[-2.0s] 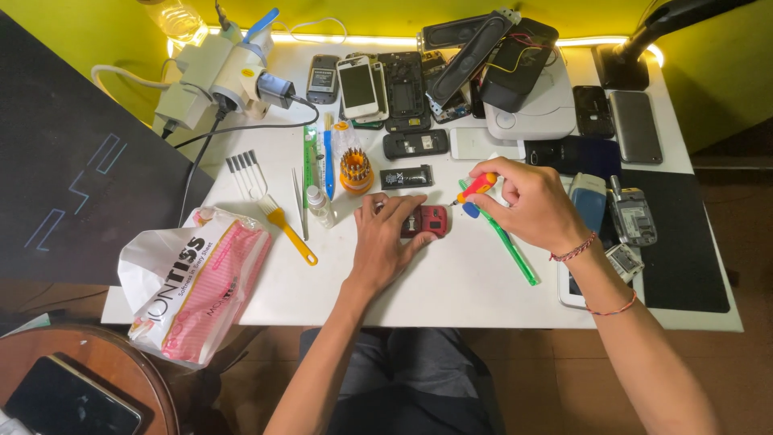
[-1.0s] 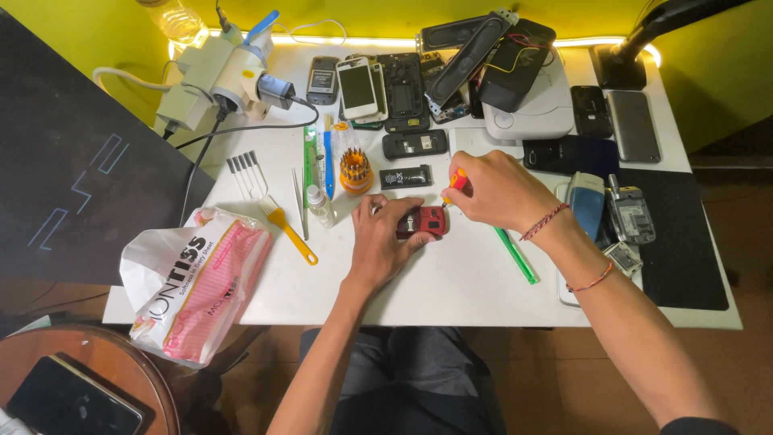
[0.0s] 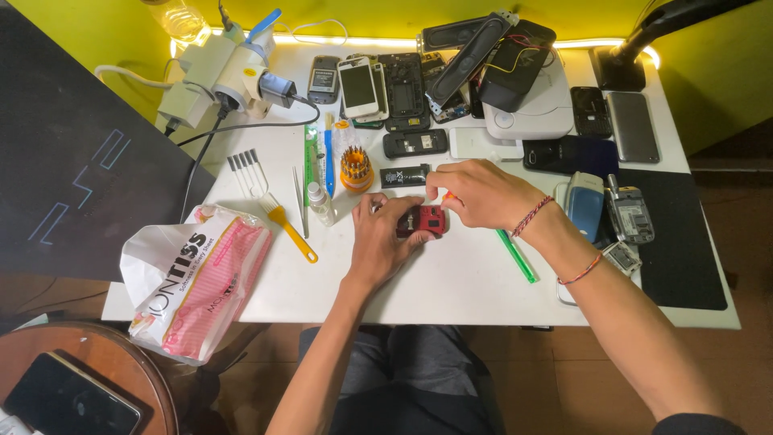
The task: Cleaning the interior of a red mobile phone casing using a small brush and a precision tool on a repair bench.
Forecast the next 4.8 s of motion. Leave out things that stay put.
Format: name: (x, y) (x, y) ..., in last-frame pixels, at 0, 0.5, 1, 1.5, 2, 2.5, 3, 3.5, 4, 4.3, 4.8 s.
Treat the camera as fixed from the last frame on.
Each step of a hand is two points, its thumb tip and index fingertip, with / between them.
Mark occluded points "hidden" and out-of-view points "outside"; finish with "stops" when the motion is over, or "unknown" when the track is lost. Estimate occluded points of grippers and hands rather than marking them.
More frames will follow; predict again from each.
red and yellow precision screwdriver: (451, 196) (458, 194) (497, 186) (480, 211) (466, 217) (475, 213) (493, 212) (483, 209) (481, 213) (470, 213) (441, 205)
right hand: (443, 204)/(440, 199) (450, 205)/(441, 189) (483, 194)/(482, 179) (459, 222)/(461, 208) (444, 222)/(447, 217) (445, 217)/(443, 208) (462, 226)/(456, 209) (467, 213)/(458, 201) (467, 216)/(466, 213) (463, 213)/(462, 213) (449, 204)/(455, 207)

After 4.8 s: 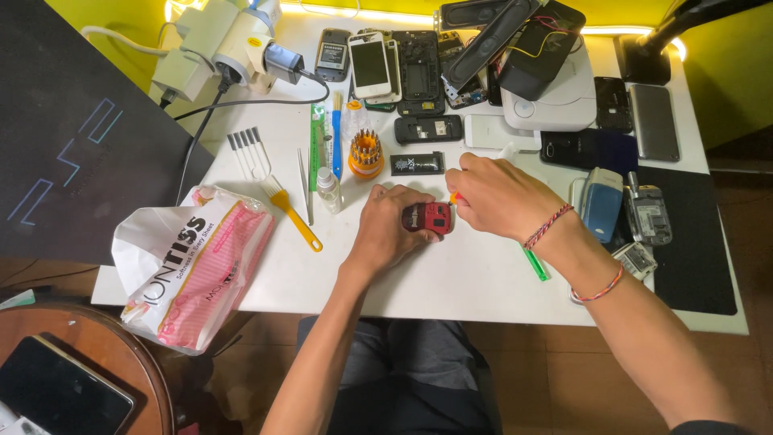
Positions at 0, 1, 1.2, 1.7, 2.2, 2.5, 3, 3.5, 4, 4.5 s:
right hand: (465, 196)/(471, 200) (451, 193)/(476, 193) (458, 210)/(464, 199) (456, 205)/(473, 192) (453, 204)/(472, 199) (437, 200)/(466, 196) (429, 206)/(462, 194) (457, 208)/(460, 191) (457, 206)/(467, 194) (451, 191)/(471, 190)

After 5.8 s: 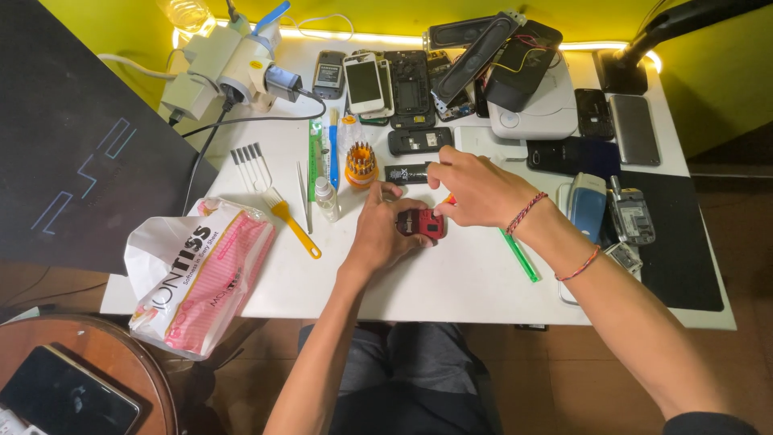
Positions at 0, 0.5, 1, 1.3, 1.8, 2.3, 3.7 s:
red and yellow precision screwdriver: (449, 199) (450, 196) (452, 193) (452, 195) (449, 202) (447, 201) (466, 206)
right hand: (438, 212)/(440, 193) (447, 213)/(436, 190) (444, 207)/(432, 177) (438, 192)/(438, 178) (440, 192)/(445, 176) (446, 189)/(445, 174) (463, 207)/(470, 209)

